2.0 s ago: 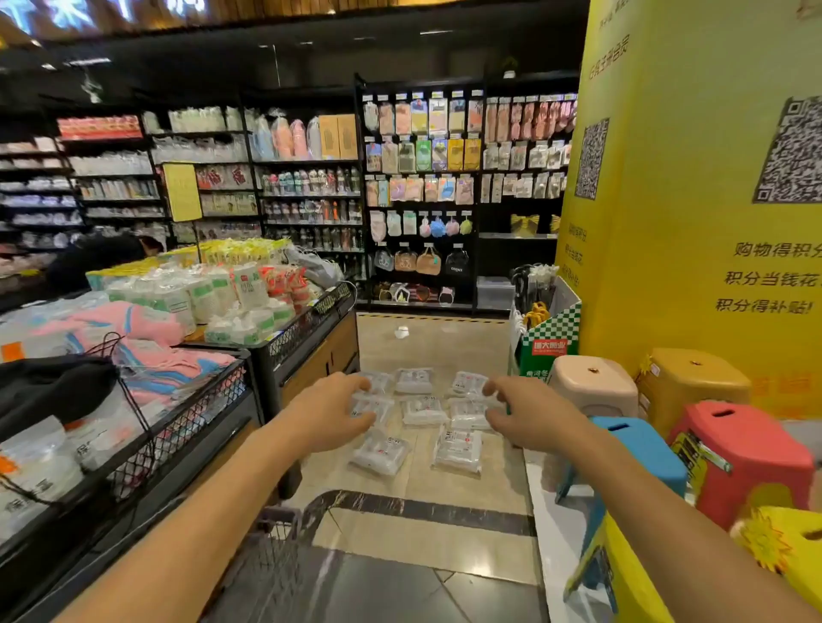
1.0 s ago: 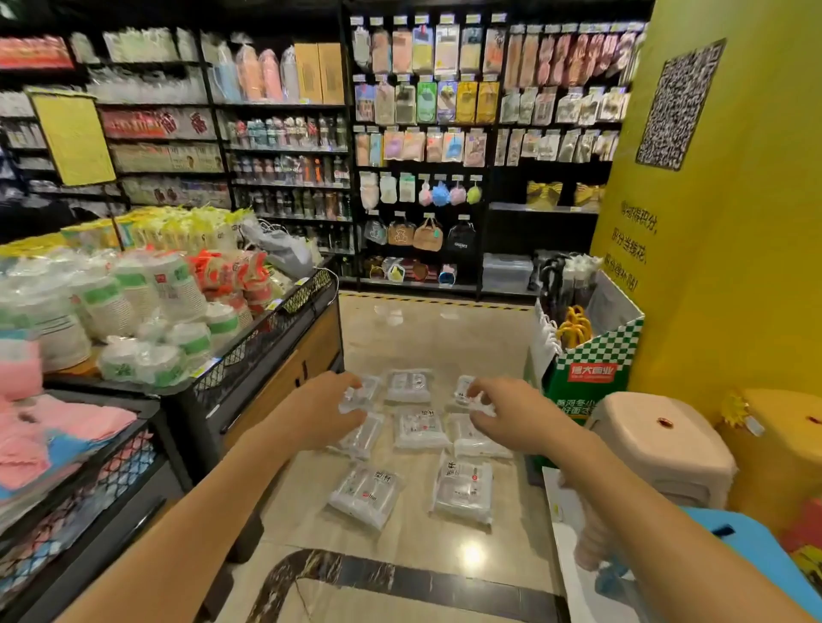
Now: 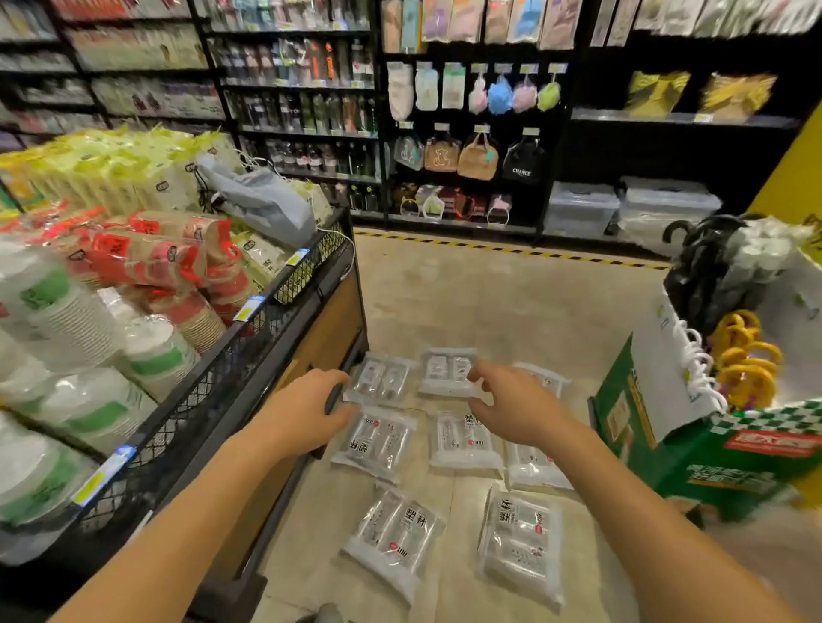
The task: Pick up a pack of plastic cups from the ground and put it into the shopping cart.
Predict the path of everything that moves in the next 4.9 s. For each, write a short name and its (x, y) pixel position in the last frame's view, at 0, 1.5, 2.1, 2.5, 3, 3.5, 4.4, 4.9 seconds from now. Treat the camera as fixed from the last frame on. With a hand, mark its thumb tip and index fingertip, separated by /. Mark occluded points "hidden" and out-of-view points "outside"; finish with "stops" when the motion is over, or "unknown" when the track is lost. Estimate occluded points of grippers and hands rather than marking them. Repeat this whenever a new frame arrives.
clear pack of plastic cups: (394, 538) (397, 520) (373, 292) (275, 215) outside hidden hidden hidden
left hand: (357, 405)/(351, 375) (376, 507)/(375, 486) (339, 280)/(331, 257) (223, 209)/(194, 178) outside unknown
right hand: (469, 397)/(469, 376) (412, 528)/(429, 510) (415, 290)/(426, 265) (329, 199)/(329, 165) (27, 287)/outside unknown

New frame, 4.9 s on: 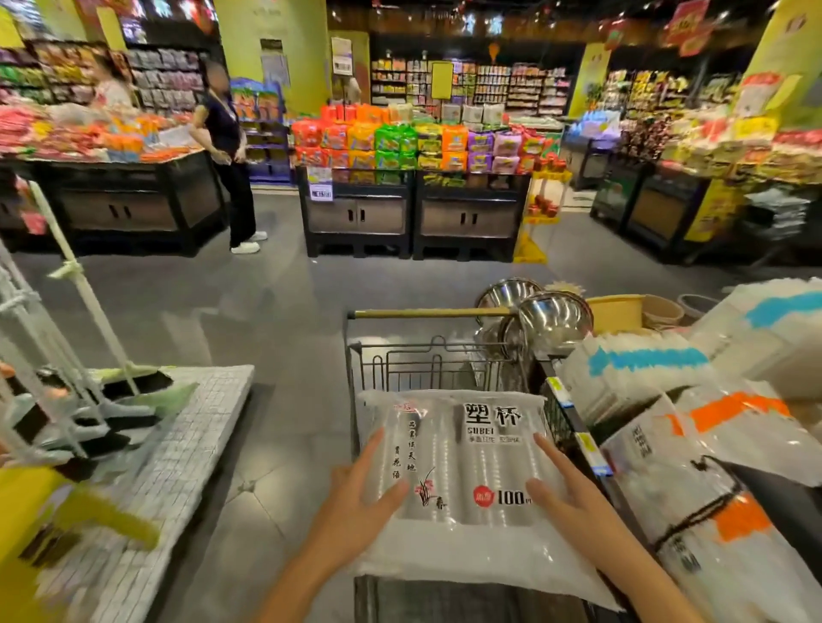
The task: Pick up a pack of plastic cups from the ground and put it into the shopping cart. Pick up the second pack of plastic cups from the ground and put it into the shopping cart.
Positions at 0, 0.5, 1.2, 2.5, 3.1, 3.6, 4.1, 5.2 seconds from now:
clear pack of plastic cups: (462, 486) (446, 520) (442, 558) hidden hidden hidden hidden hidden
left hand: (408, 478)/(382, 423) (418, 486)/(397, 457) (413, 535)/(403, 500) outside unknown
right hand: (525, 481)/(530, 433) (488, 490)/(492, 458) (476, 534)/(477, 502) outside unknown

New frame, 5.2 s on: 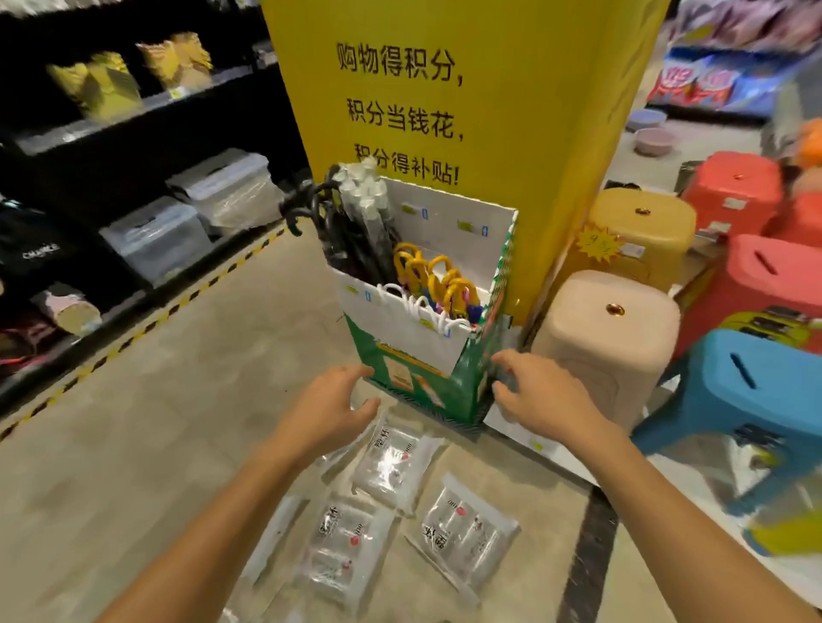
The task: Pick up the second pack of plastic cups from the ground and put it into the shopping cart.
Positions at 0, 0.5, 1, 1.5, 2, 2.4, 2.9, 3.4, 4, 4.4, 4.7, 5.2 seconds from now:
clear pack of plastic cups: (464, 534) (464, 534) (464, 534) (463, 531) (600, 487) outside hidden hidden hidden hidden hidden hidden
left hand: (380, 392)/(376, 365) (438, 428)/(445, 405) (448, 497)/(455, 475) (441, 515)/(451, 493) (569, 452)/(588, 423) outside unknown
right hand: (492, 378)/(491, 355) (511, 472)/(523, 459) (492, 530)/(505, 518) (483, 554)/(502, 531) (658, 527)/(700, 503) outside unknown

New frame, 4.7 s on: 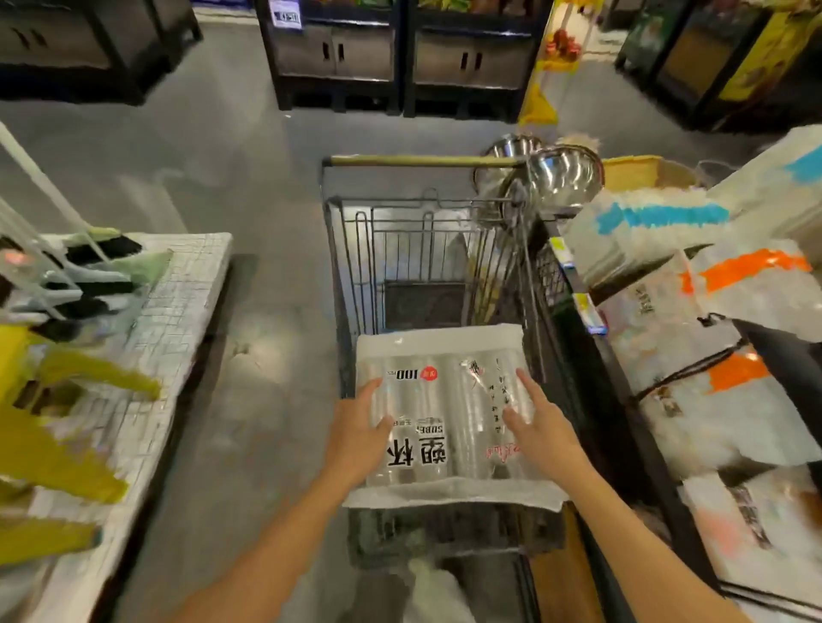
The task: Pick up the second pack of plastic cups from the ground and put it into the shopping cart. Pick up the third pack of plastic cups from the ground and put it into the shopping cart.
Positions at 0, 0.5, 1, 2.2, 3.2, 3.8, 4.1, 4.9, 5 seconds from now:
clear pack of plastic cups: (446, 417) (444, 478) (447, 460) hidden hidden hidden hidden hidden hidden
left hand: (392, 418)/(385, 380) (407, 493)/(401, 459) (414, 456)/(407, 439) unknown
right hand: (504, 409)/(520, 369) (482, 439)/(490, 443) (468, 446)/(479, 427) unknown

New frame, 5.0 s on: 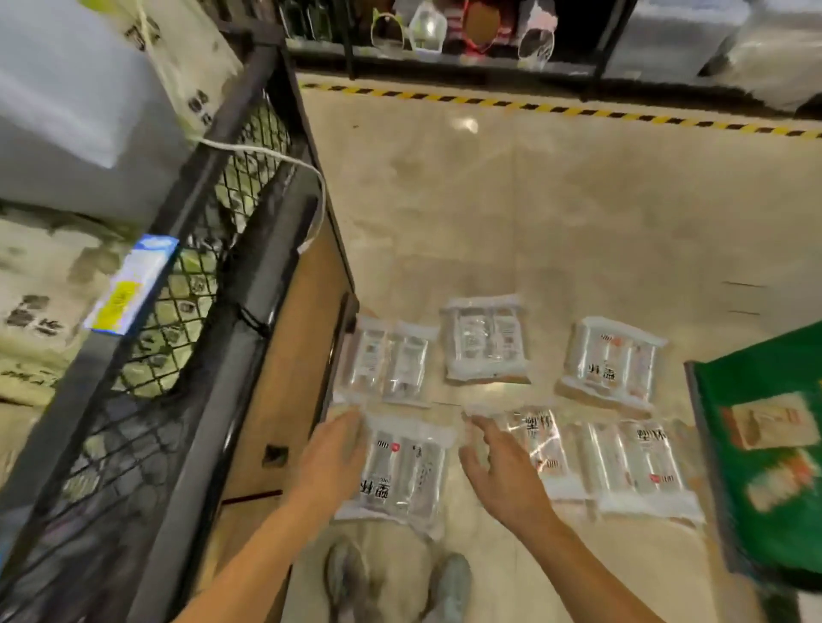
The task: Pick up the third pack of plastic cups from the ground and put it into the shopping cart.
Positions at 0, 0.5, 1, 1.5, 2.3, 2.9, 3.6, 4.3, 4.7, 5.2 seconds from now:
clear pack of plastic cups: (399, 473) (399, 473) (414, 451) (674, 197) hidden hidden hidden hidden hidden hidden
left hand: (359, 445)/(359, 423) (379, 462)/(371, 434) (389, 443)/(382, 416) (616, 131)/(574, 55) unknown
right hand: (461, 447)/(468, 418) (429, 478)/(439, 449) (443, 458)/(455, 430) outside unknown

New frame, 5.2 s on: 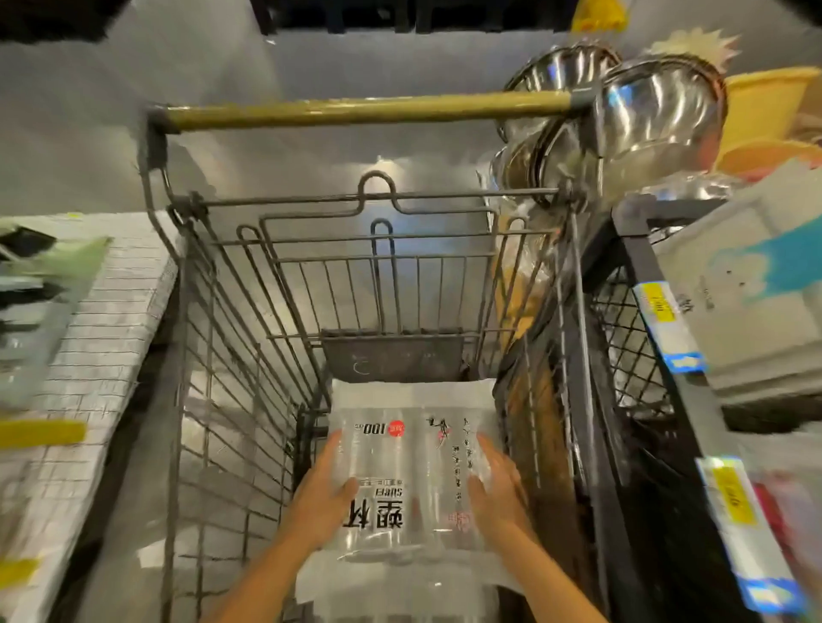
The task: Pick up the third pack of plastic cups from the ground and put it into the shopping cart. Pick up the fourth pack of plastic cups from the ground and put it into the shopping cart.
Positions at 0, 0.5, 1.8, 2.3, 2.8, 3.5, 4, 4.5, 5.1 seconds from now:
clear pack of plastic cups: (411, 486) (417, 470) hidden hidden hidden hidden hidden hidden hidden
right hand: (464, 471)/(469, 427) (458, 449)/(477, 433) unknown

